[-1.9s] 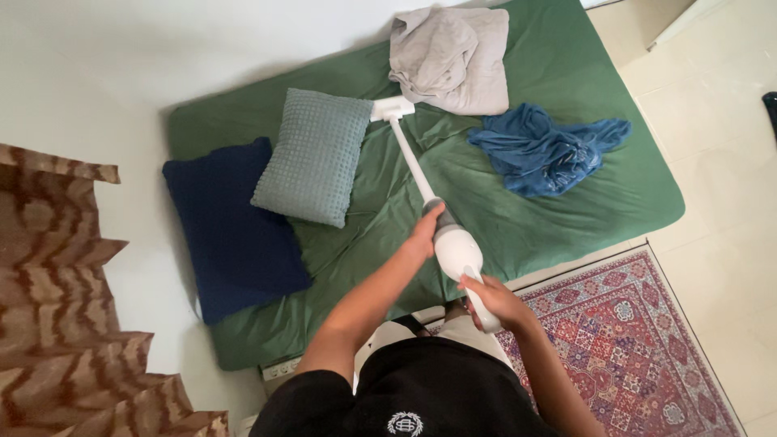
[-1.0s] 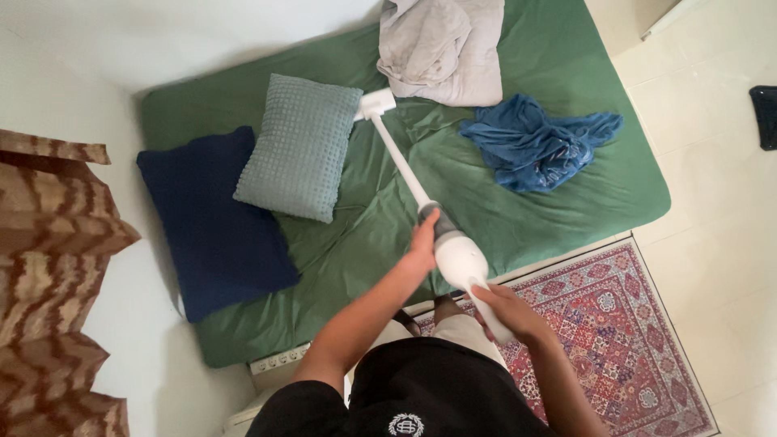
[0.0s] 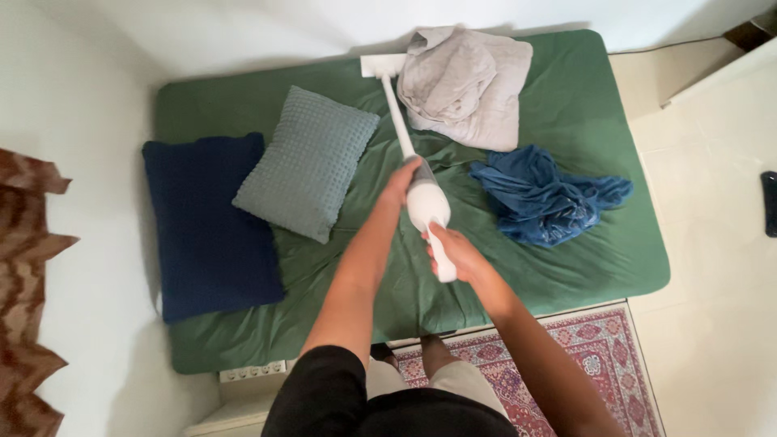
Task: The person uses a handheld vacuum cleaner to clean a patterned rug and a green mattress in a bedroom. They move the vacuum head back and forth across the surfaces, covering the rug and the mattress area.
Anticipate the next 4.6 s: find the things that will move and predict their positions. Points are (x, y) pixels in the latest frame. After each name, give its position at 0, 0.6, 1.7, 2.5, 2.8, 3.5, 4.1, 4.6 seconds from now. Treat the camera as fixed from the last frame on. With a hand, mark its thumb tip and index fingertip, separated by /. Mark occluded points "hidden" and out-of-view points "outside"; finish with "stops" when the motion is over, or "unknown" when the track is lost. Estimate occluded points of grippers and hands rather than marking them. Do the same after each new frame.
white handheld stick vacuum cleaner: (420, 174) (475, 313) (436, 198) (469, 231) (469, 248) (419, 190) (417, 186) (479, 256)
left hand: (421, 156)/(425, 165) (469, 292)/(469, 293) (420, 184)/(437, 185) (465, 222)/(469, 228) (466, 241)/(470, 246) (427, 180)/(429, 187) (418, 173)/(422, 180) (481, 246)/(482, 250)
right hand: (432, 224)/(423, 239) (491, 415)/(497, 412) (461, 269)/(473, 262) (500, 316)/(505, 300) (502, 341)/(505, 323) (425, 264)/(431, 263) (429, 255)/(438, 256) (512, 345)/(517, 337)

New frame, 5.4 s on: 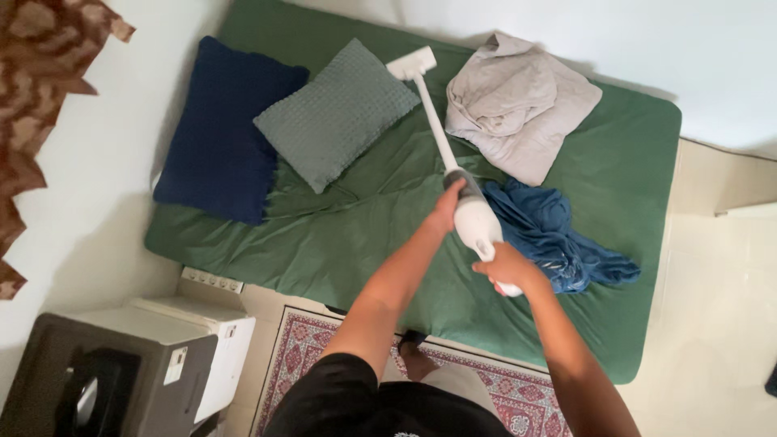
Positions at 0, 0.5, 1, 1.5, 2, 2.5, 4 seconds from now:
white handheld stick vacuum cleaner: (465, 191) (446, 165) (451, 235) (444, 259) (418, 209) (428, 266) (427, 338)
left hand: (466, 178)/(475, 186) (442, 151)/(452, 159) (450, 221)/(450, 227) (446, 248)/(450, 251) (425, 189)/(427, 200) (429, 245)/(437, 257) (424, 309)/(442, 317)
right hand: (473, 268)/(482, 266) (460, 239)/(464, 236) (455, 322)/(464, 312) (435, 351)/(443, 339) (399, 286)/(407, 285) (413, 364)/(424, 352) outside/(456, 433)

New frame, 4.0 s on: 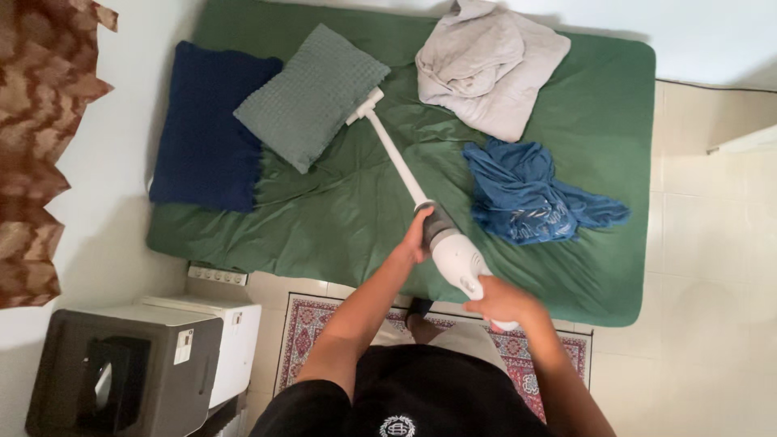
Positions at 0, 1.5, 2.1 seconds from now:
white handheld stick vacuum cleaner: (437, 226) (414, 371) (369, 285)
left hand: (432, 207)/(449, 217) (411, 340)/(430, 345) (361, 252)/(382, 258)
right hand: (466, 306)/(471, 294) outside (406, 371)/(416, 363)

